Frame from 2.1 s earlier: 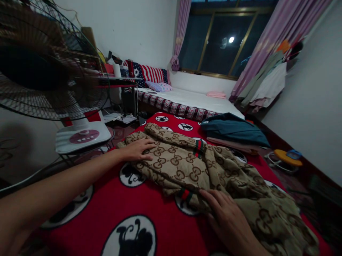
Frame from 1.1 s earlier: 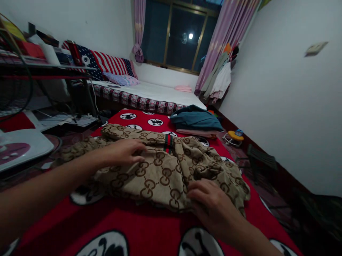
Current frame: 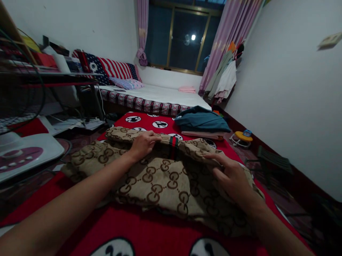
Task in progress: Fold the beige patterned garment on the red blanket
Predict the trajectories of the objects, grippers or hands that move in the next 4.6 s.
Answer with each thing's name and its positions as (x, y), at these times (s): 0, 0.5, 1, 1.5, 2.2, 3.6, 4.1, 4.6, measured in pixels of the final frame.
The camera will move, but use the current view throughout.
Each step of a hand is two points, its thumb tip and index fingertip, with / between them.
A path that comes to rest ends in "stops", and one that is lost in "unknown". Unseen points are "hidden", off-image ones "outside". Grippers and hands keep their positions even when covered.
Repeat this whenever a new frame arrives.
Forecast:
beige patterned garment: (168, 174) (165, 176) (170, 177) (171, 183) (175, 172) (167, 175) stops
left hand: (154, 143)/(161, 142) (153, 160)/(159, 159) (175, 149)/(174, 147) (178, 161)/(184, 157) (137, 132)/(137, 126) (232, 213)/(242, 208) (118, 138)/(112, 130) (153, 154)/(159, 144)
right hand: (214, 170)/(202, 160) (205, 145)/(200, 145) (213, 150)/(211, 149) (211, 149)/(209, 147) (180, 156)/(179, 150) (281, 197)/(270, 206) (234, 180)/(230, 177) (205, 146)/(208, 138)

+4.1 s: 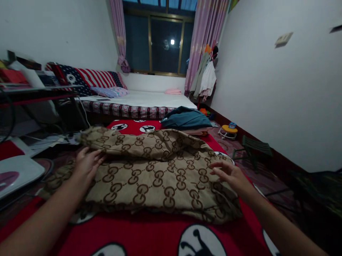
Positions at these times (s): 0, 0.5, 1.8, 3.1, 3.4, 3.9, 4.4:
beige patterned garment: (155, 174) (158, 174) (163, 174) (161, 169) (161, 167) (169, 165) (168, 166)
left hand: (101, 148)/(94, 140) (139, 157)/(145, 147) (147, 158)/(147, 149) (157, 163)/(158, 150) (172, 162)/(169, 149) (165, 163)/(167, 151) (135, 156)/(141, 153)
right hand: (212, 168)/(211, 167) (189, 143)/(192, 134) (175, 166)/(172, 156) (203, 134)/(202, 129) (209, 134)/(207, 128) (178, 151)/(172, 146) (171, 158)/(165, 152)

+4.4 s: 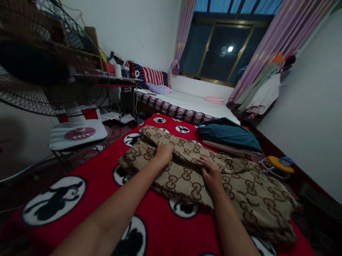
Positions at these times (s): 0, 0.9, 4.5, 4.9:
beige patterned garment: (198, 174) (201, 176) (214, 165) (212, 173)
left hand: (170, 151)/(174, 150) (173, 150)/(167, 142) (239, 97)/(229, 115) (206, 164)/(203, 152)
right hand: (203, 168)/(198, 159) (215, 166)/(220, 157) (287, 162)/(244, 153) (239, 172)/(236, 165)

